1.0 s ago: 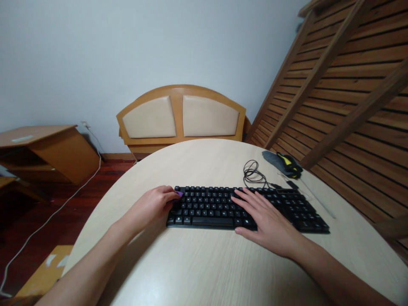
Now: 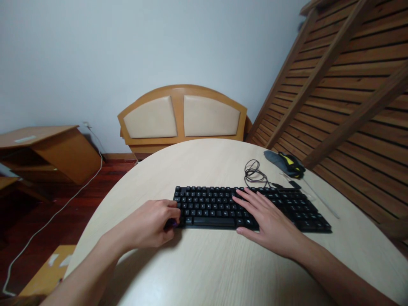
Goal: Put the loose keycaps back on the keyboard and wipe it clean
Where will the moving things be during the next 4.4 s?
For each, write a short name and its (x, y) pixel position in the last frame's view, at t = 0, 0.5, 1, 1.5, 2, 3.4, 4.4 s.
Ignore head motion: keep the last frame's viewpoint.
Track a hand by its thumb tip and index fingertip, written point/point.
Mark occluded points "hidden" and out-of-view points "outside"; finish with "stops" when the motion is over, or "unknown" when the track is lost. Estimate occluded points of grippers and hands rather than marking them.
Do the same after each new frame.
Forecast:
purple cleaning cloth: (175, 224) (189, 195) (184, 226) (192, 186) (194, 212) (198, 223) (197, 208)
left hand: (168, 226)/(175, 227) (183, 201)/(193, 199) (179, 224)/(193, 224) (186, 192)/(194, 189) (187, 221)/(197, 220) (195, 222)/(203, 217) (198, 220)/(208, 217)

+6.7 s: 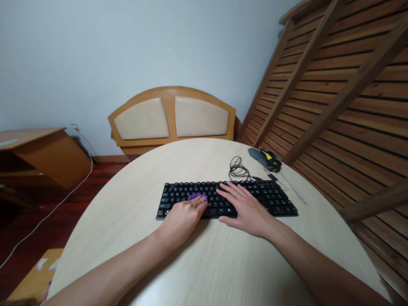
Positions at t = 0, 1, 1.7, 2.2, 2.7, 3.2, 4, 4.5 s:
purple cleaning cloth: (198, 198) (202, 183) (209, 206) (212, 191) (212, 210) (214, 216) (221, 184) (222, 202)
left hand: (195, 212)/(208, 205) (204, 190)/(213, 187) (202, 207)/(215, 203) (212, 199)/(222, 196) (212, 222)/(222, 217) (208, 218)/(218, 213) (206, 216)/(213, 203) (207, 216)/(211, 200)

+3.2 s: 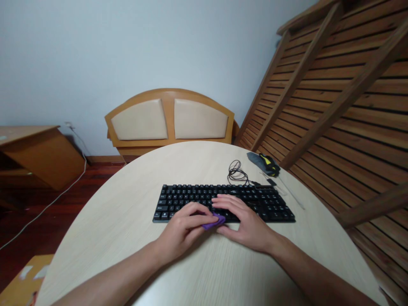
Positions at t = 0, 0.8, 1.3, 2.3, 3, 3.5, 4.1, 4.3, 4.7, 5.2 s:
purple cleaning cloth: (215, 222) (220, 188) (222, 207) (231, 201) (225, 215) (234, 189) (236, 210) (237, 213) (242, 189) (238, 193)
left hand: (208, 224)/(219, 219) (206, 221)/(213, 207) (206, 221)/(210, 205) (206, 221)/(210, 205) (206, 220)/(209, 206) (205, 221)/(210, 207) (205, 222)/(210, 206) (204, 222)/(209, 207) (206, 223)/(209, 207) (200, 218)/(204, 197)
right hand: (219, 226)/(213, 209) (224, 192)/(215, 186) (225, 216)/(212, 210) (233, 208)/(224, 201) (229, 225)/(216, 222) (243, 193)/(229, 185) (247, 216)/(228, 212) (245, 219)/(232, 217) (252, 192)/(238, 186) (248, 199)/(233, 194)

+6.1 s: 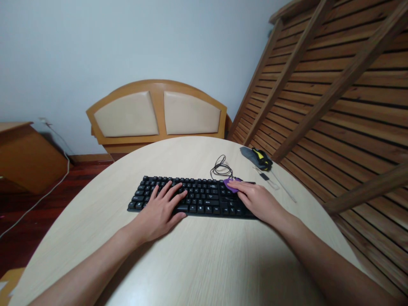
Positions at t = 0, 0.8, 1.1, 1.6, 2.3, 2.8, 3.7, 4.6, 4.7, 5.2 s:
purple cleaning cloth: (231, 185) (234, 210) (224, 209) (243, 190) (239, 198) (248, 206) (252, 200) (246, 213) (248, 205) (299, 171)
right hand: (239, 190)/(225, 184) (239, 220)/(225, 212) (232, 219)/(218, 211) (251, 194)/(237, 188) (249, 204)/(233, 200) (253, 205)/(240, 204) (259, 206)/(250, 210) (256, 218)/(245, 221) (257, 206)/(245, 204) (298, 170)/(294, 167)

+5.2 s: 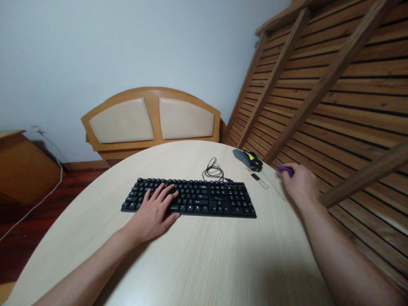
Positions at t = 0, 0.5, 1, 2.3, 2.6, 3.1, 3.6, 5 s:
purple cleaning cloth: (286, 170) (278, 177) stops
black keyboard: (191, 198) (191, 198) (192, 203) (193, 215) stops
coiled black USB cable: (213, 171) (213, 171) (213, 171) (223, 183) (223, 183) (225, 179) (225, 179) (224, 186)
left hand: (177, 212)/(178, 194) (175, 212)/(178, 196) (174, 214)/(175, 202) (212, 185)/(217, 181) (217, 184)/(219, 182) (218, 180)/(217, 173) (219, 178)/(218, 174) (222, 182)/(227, 180)
right hand: (285, 169)/(282, 166) (268, 175)/(271, 176) (235, 186)/(239, 194) (231, 182)/(229, 171) (229, 182)/(227, 182) (229, 184)/(227, 175) (233, 178)/(229, 167) (229, 183)/(224, 176)

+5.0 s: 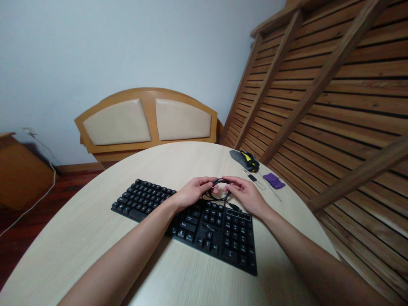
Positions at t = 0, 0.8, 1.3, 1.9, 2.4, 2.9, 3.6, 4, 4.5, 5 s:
left hand: (218, 184)/(223, 182) (213, 179)/(215, 175) (212, 181)/(212, 174) (210, 178)/(214, 174) (212, 179)/(215, 174) (215, 181)/(211, 184) (211, 181)/(205, 183) (212, 180)/(207, 183) (212, 178)/(209, 180) (214, 186)/(208, 184)
right hand: (225, 185)/(220, 178) (235, 200)/(233, 207) (234, 203)/(229, 207) (229, 201)/(222, 203) (232, 185)/(228, 183) (226, 185)/(225, 184) (228, 183)/(227, 183) (229, 183)/(225, 183) (227, 186)/(222, 182) (227, 187)/(224, 183)

